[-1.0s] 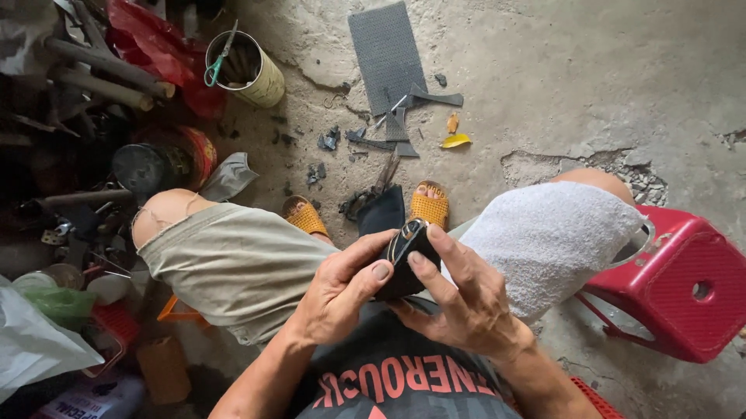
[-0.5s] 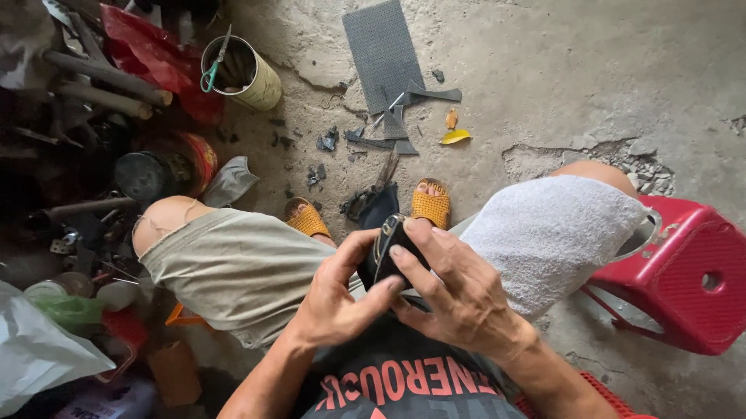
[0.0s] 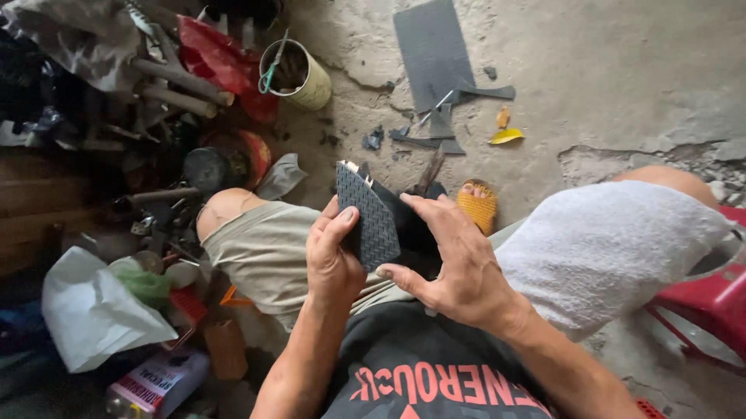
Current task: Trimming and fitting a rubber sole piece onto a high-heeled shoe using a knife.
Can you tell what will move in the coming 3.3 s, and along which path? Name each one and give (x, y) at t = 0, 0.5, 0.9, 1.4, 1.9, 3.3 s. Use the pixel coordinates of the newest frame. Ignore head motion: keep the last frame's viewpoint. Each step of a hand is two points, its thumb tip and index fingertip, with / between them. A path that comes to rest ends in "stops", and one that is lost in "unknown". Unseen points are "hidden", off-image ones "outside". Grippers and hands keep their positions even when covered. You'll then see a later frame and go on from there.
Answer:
black high-heeled shoe with rubber sole piece: (378, 221) (369, 220) (379, 229) (382, 244) (384, 241) (414, 261)
left hand: (353, 210)/(362, 191) (342, 207)/(358, 184) (353, 216)/(366, 200) (388, 265)/(383, 223) (364, 218)/(394, 202) (394, 303)/(407, 236)
right hand: (385, 272)/(406, 197) (376, 256)/(395, 204) (384, 268)/(408, 199) (390, 289)/(385, 255) (398, 263)/(384, 193) (420, 292)/(436, 253)

